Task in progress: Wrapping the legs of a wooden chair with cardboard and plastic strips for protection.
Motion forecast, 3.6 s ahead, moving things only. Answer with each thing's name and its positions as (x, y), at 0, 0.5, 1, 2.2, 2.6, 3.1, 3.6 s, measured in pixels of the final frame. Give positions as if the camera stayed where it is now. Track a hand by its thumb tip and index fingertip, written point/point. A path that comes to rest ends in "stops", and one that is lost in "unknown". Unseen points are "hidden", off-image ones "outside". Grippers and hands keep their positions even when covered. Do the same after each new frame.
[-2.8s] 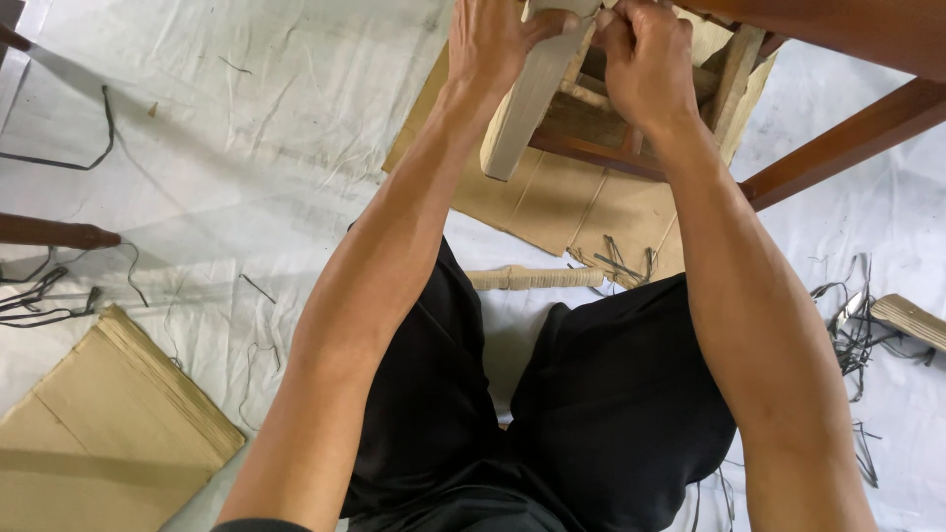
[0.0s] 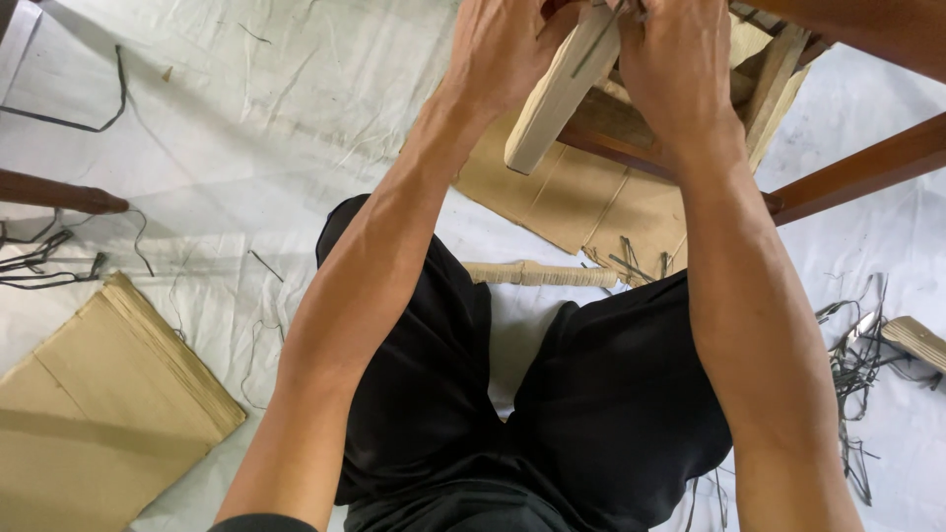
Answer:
dark plastic tying strip: (597, 40) (599, 48) (601, 55) outside (672, 5) hidden hidden

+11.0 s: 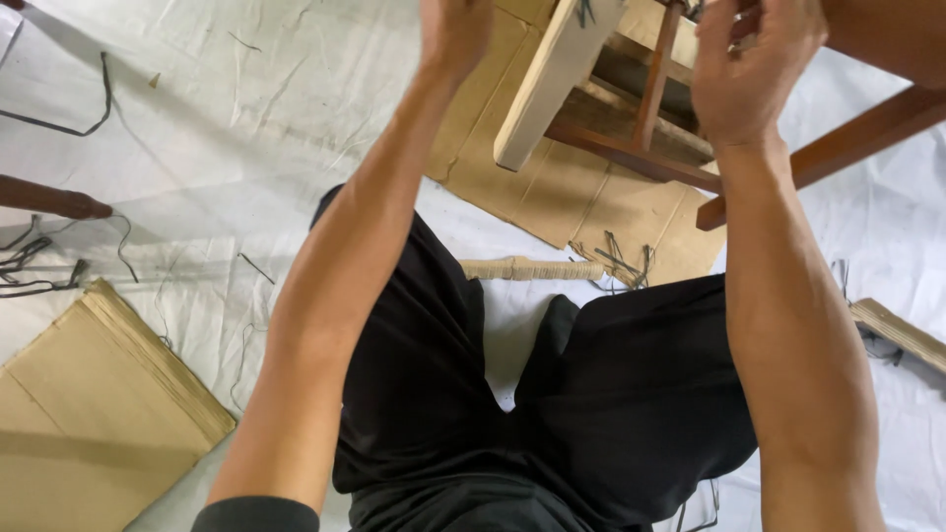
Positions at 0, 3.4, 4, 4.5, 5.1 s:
narrow bent cardboard strip: (520, 267) (520, 267) (518, 304) (509, 324) (530, 329)
right hand: outside/(716, 4) (545, 375)/(543, 371) (699, 467)/(682, 460) (684, 358)/(686, 349) (660, 324)/(662, 316)

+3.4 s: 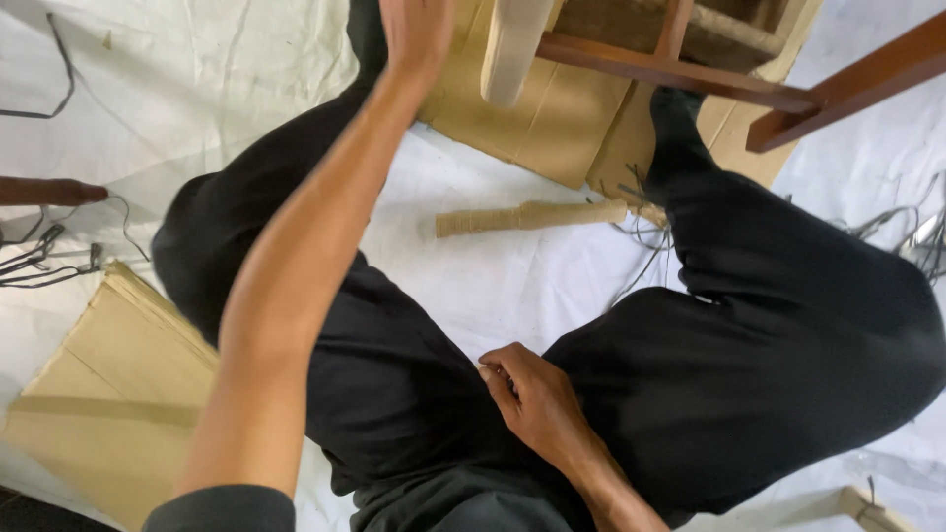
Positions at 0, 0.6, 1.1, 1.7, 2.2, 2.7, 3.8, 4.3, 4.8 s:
narrow bent cardboard strip: (529, 217) (519, 249) (511, 272) (530, 281) (535, 275) (516, 272) (498, 302) stops
dark plastic tying strip: hidden hidden hidden hidden (620, 264) (635, 242) outside outside outside
right hand: (482, 370)/(484, 364) (614, 507)/(601, 493) (710, 304)/(714, 294) (674, 272)/(676, 263) (624, 259)/(626, 254) (601, 242)/(605, 241) (604, 43)/(592, 8) outside outside

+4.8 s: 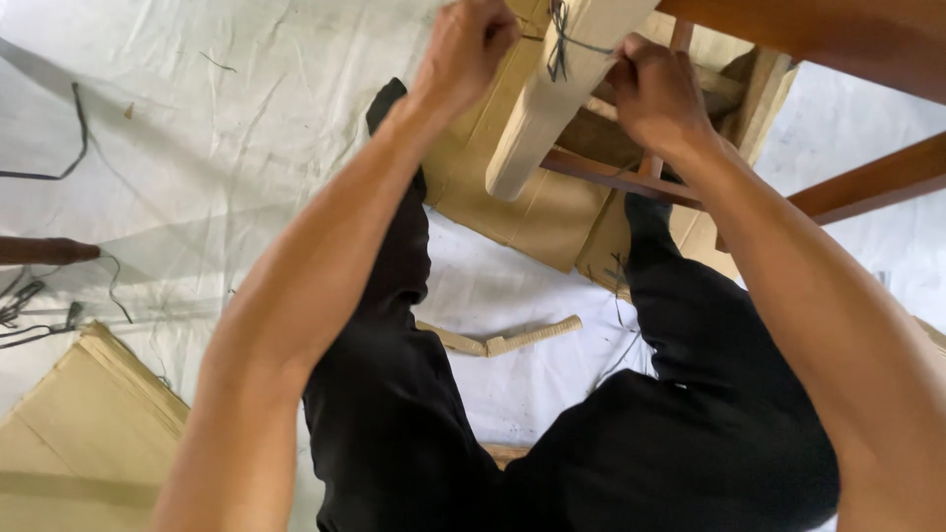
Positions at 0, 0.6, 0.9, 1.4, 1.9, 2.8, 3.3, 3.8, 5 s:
dark plastic tying strip: (532, 38) (605, 88) (594, 123) (570, 108) (541, 125) (555, 104) (553, 96) (552, 77) (566, 80)
left hand: (515, 32)/(511, 29) (507, 83)/(501, 82) (522, 100)/(516, 97) (562, 151)/(551, 146) (535, 58)/(547, 65) (538, 91)/(542, 110) (544, 97)/(526, 99) (530, 59)/(527, 73) (514, 4)/(533, 31)
right hand: (613, 72)/(603, 67) (616, 121)/(601, 112) (600, 115)/(585, 104) (573, 100)/(570, 85) (562, 118)/(548, 110) (568, 114)/(567, 107) (566, 110)/(567, 102) (582, 102)/(582, 104) (592, 106)/(583, 117)

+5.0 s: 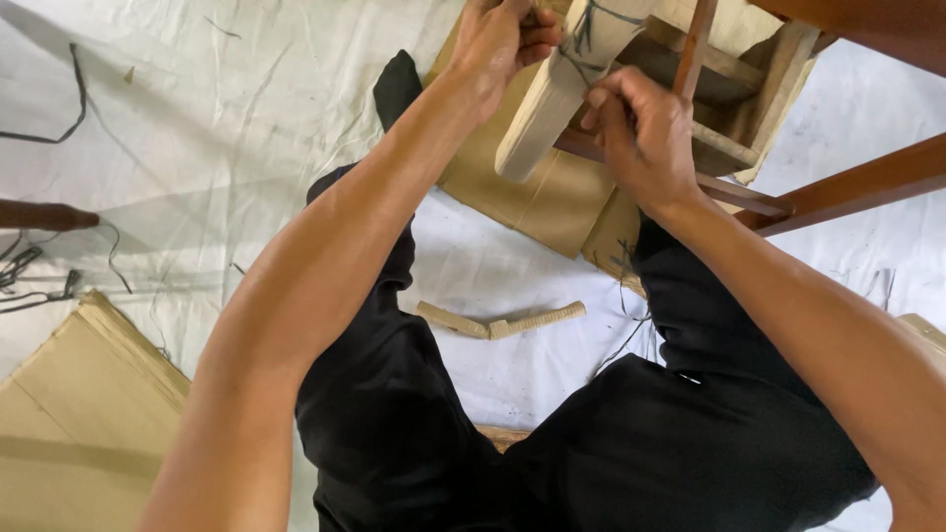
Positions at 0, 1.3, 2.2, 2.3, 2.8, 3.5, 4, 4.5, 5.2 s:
left hand: outside/(546, 17) (559, 41)/(554, 32) (558, 45)/(552, 57) (560, 44)/(556, 65) (551, 53)/(543, 58) (557, 60)/(555, 54) (546, 41)/(547, 31) (545, 42)/(547, 32) (537, 25)/(536, 18)
right hand: (602, 90)/(592, 101) (595, 66)/(582, 85) (540, 83)/(522, 98) (539, 82)/(525, 100) (560, 73)/(543, 87) (565, 70)/(548, 80) (580, 70)/(556, 76) (595, 70)/(566, 81) (605, 95)/(595, 103)

